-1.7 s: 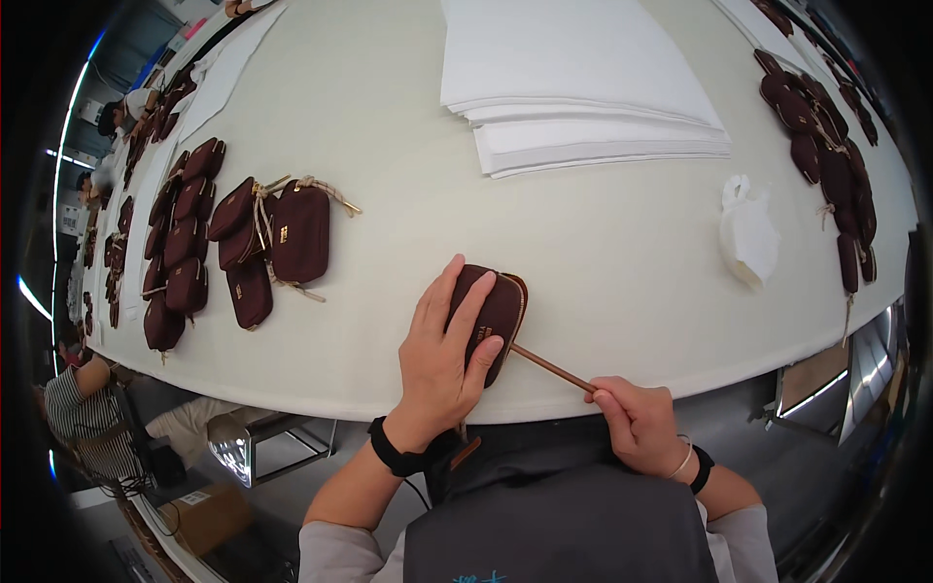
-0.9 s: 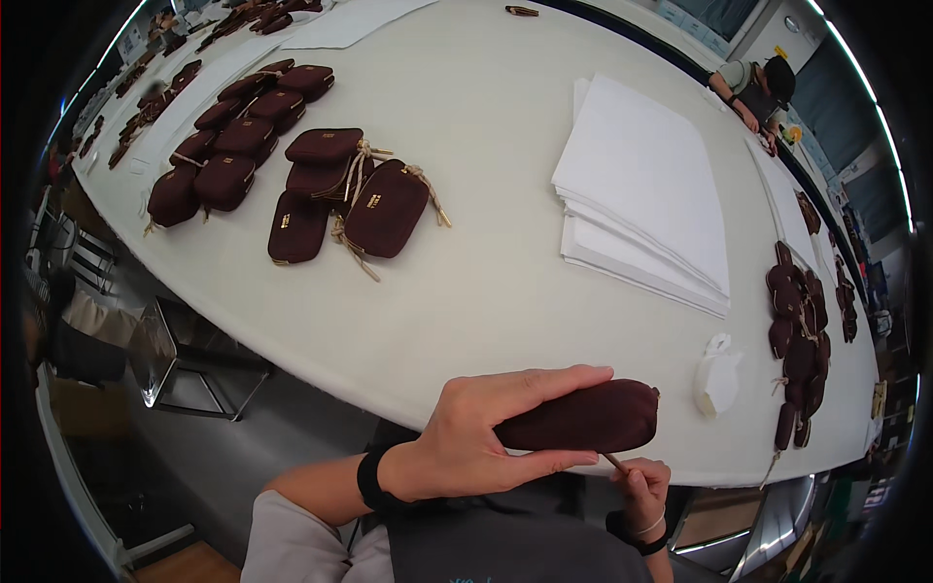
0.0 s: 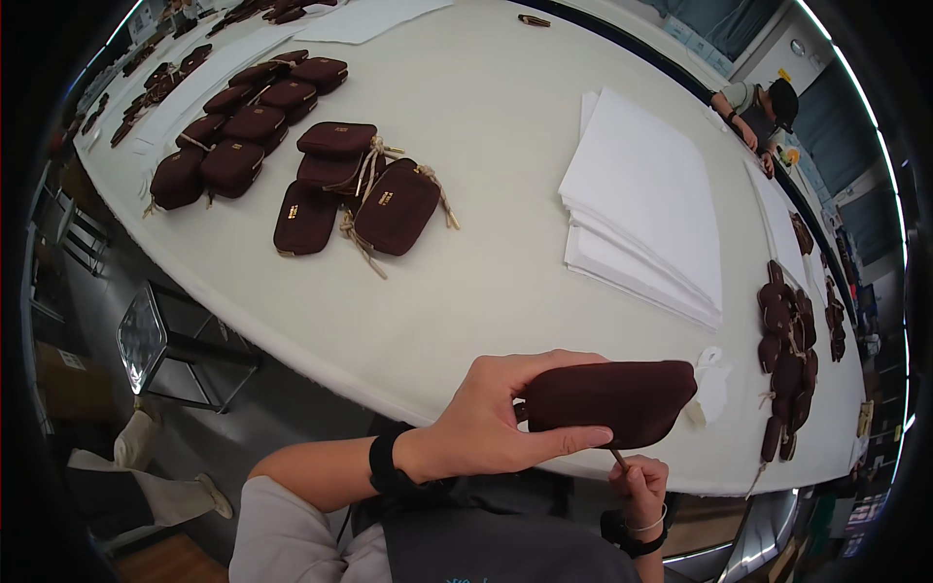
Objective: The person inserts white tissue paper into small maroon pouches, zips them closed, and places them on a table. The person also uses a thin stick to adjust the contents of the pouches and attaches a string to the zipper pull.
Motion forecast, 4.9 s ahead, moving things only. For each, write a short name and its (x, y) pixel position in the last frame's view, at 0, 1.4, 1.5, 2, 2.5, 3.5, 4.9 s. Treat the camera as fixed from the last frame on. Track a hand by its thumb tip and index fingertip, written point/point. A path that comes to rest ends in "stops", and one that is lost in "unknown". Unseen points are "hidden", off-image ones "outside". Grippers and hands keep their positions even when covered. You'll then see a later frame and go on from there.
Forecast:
maroon zip pouch: (605, 402) (525, 370) (524, 370) (526, 374) (534, 384) (555, 412) (559, 436)
thin wooden stick: (615, 453) (542, 446) (537, 441) (540, 434) (544, 432) (580, 469) hidden
left hand: (597, 440)/(606, 369) (496, 343)/(519, 335) (495, 342)/(519, 335) (513, 356)/(527, 348) (530, 375)/(541, 358) (543, 409)/(549, 319) (531, 502)/(534, 412)
right hand: (630, 469)/(605, 472) (598, 478)/(588, 480) (581, 473)/(577, 471) (580, 462)/(581, 457) (581, 454)/(572, 456) (597, 482)/(582, 474) (581, 482)/(582, 468)

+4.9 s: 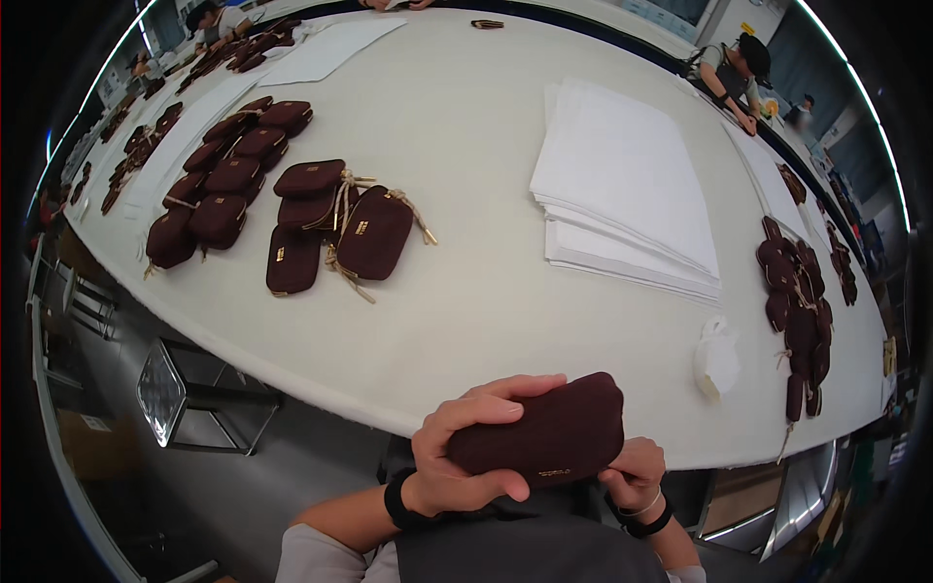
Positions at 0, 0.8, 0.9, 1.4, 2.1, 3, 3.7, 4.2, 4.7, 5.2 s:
maroon zip pouch: (542, 431) (498, 352) (507, 355) (515, 380) (516, 386) (505, 378) (499, 374) (527, 409) (553, 465) (553, 499)
thin wooden stick: hidden (576, 414) (573, 409) (584, 419) (568, 424) (590, 436) (609, 430) (649, 331) stops
left hand: (524, 499)/(512, 411) (493, 364)/(496, 311) (511, 369)/(528, 314) (520, 389)/(521, 333) (526, 400)/(530, 348) (548, 438)/(550, 375) (543, 433)/(542, 364) (542, 420)/(514, 349) (545, 488)/(547, 407) (540, 484)/(531, 468)
right hand: (592, 473)/(592, 459) (626, 445)/(624, 442) (619, 442)/(617, 439) (631, 445)/(627, 443) (613, 445)/(605, 449) (614, 445)/(613, 452) (615, 430)/(617, 428) (648, 404)/(661, 368) (569, 457)/(561, 444) (561, 465)/(548, 474)

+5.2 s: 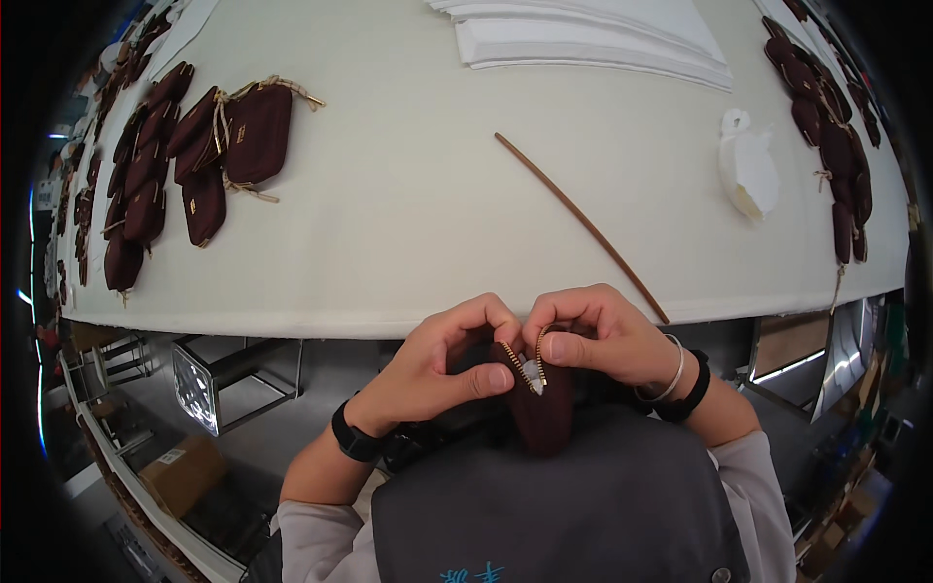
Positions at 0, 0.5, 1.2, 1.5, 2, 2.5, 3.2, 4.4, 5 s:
maroon zip pouch: (539, 396) (536, 348) (514, 342) (541, 336) (577, 327) (563, 362) (535, 271) (507, 269) (492, 257)
left hand: (512, 380)/(505, 352) (504, 283)/(520, 301) (480, 265)/(509, 281) (508, 250)/(540, 262) (545, 262)/(584, 268) (531, 320)/(551, 299) (508, 279)/(529, 211) (493, 304)/(474, 223) (454, 304)/(437, 250)
right hand: (539, 346)/(528, 358) (579, 257)/(544, 259) (548, 349)/(529, 312) (569, 291)/(538, 270) (591, 274)/(570, 278) (579, 323)/(569, 307) (573, 288)/(588, 252) (513, 345)/(468, 265) (547, 248)/(539, 224)

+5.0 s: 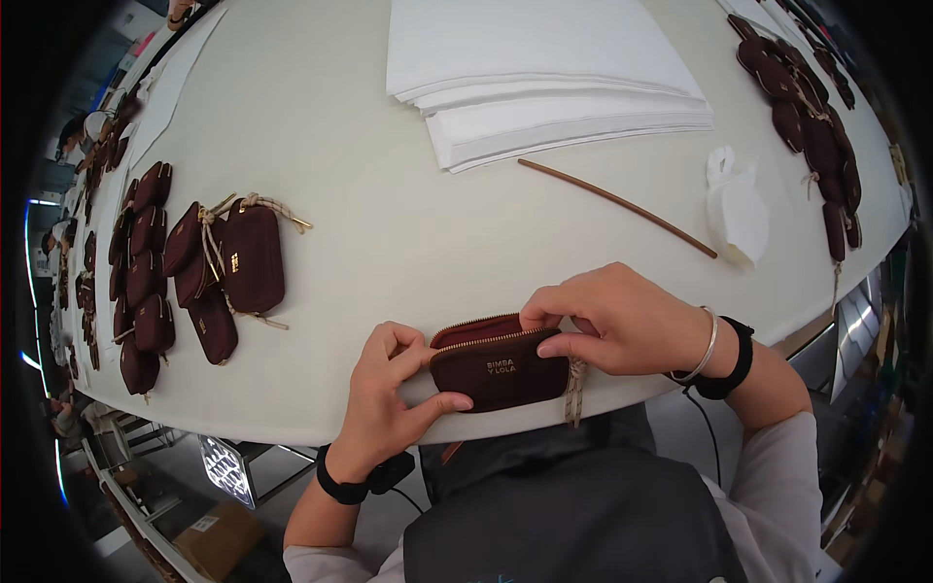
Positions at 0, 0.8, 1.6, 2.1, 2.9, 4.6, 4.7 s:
maroon zip pouch: (500, 366) (508, 372) (506, 371) (508, 370) (554, 449) (559, 444) (564, 451)
white tissue paper sheet: (532, 32) (532, 32) (532, 32) (523, 14) (533, 206) (557, 206) (581, 216)
left hand: (471, 407)/(448, 361) (465, 352)/(456, 342) (465, 350)/(456, 338) (485, 394)/(470, 344) (502, 442)/(512, 427) (525, 418)/(528, 410) (533, 418)/(535, 411)
right hand: (549, 355)/(539, 333) (545, 58)/(515, 54) (549, 74)/(523, 51) (540, 26)/(543, 28) (527, 428)/(523, 429) (584, 453)/(559, 425) (588, 465)/(555, 438)

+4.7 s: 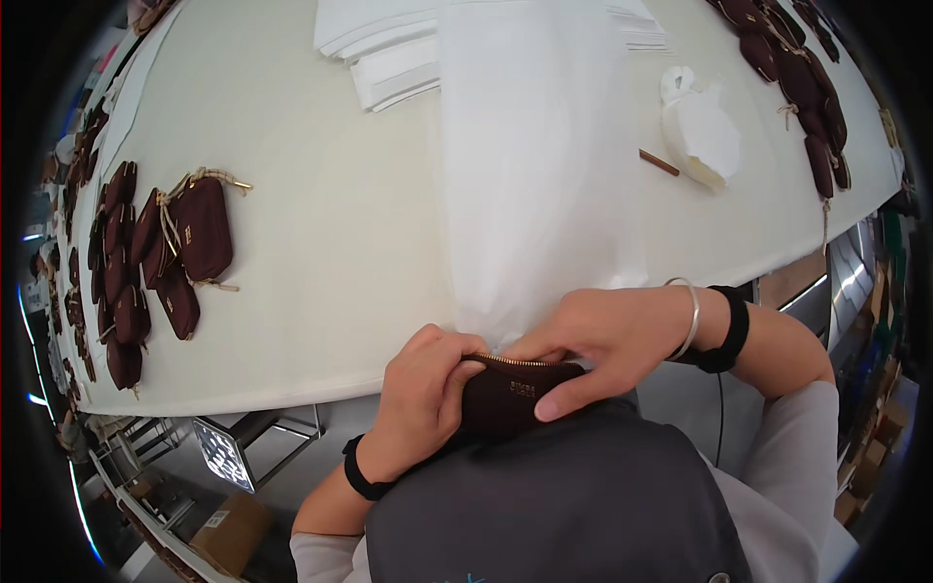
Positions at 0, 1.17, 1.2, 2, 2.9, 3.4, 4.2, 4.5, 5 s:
maroon zip pouch: (516, 395) (541, 399) (542, 400) (528, 385) (524, 388) (529, 408) (521, 398) (523, 394) (543, 363)
white tissue paper sheet: (536, 153) (597, 172) (600, 174) (569, 161) (567, 148) (555, 214) (605, 253) (588, 234) (557, 239)
left hand: (481, 360)/(482, 352) (548, 399)/(545, 380) (548, 397)/(546, 379) (483, 379)/(477, 351) (482, 383)/(476, 366) (484, 403)/(482, 388) (489, 393)/(469, 374) (488, 390)/(462, 375) (514, 366)/(510, 340)
right hand: (540, 410)/(507, 381) (597, 382)/(565, 370) (603, 390)/(567, 378) (574, 385)/(574, 380) (565, 379)/(556, 342) (565, 406)/(572, 390) (562, 370)/(552, 336) (578, 363)/(561, 336) (580, 344)/(586, 315)

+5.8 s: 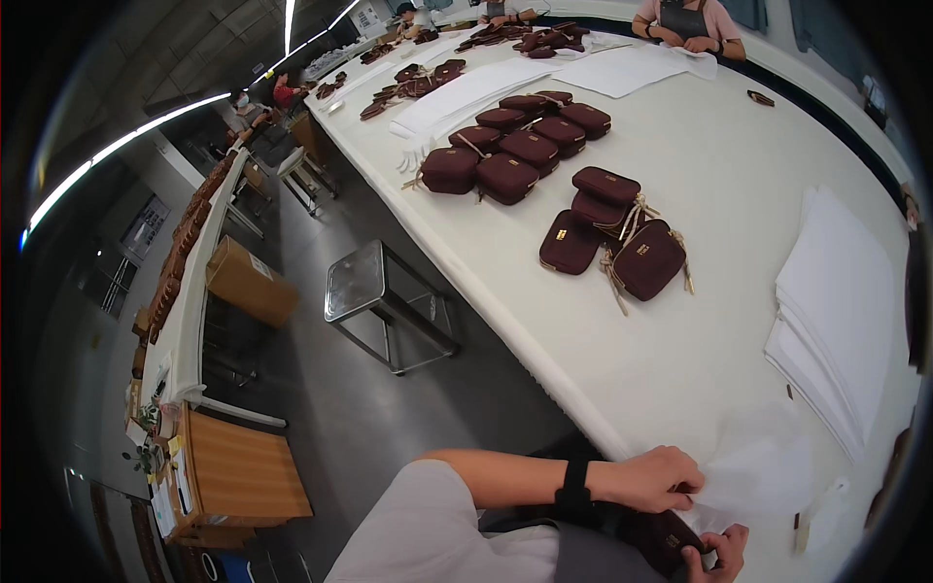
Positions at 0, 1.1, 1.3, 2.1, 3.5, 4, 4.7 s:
maroon zip pouch: (668, 539) (650, 548) (653, 548) (653, 549) (662, 548) (656, 551) (654, 550)
white tissue paper sheet: (751, 474) (725, 525) (731, 516) (707, 530) (687, 525) (667, 540) (671, 540)
left hand: (682, 504)/(680, 495) (668, 526)/(670, 514) (685, 519)/(678, 509) (655, 541)/(666, 516) (675, 557)/(696, 525) (636, 570)/(690, 529) (631, 560)/(694, 518)
right hand: (689, 547)/(706, 536) (684, 566)/(692, 550) (682, 564)/(692, 548) (662, 564)/(680, 543) (660, 561)/(686, 544) (658, 567)/(693, 537) (654, 576)/(677, 557)

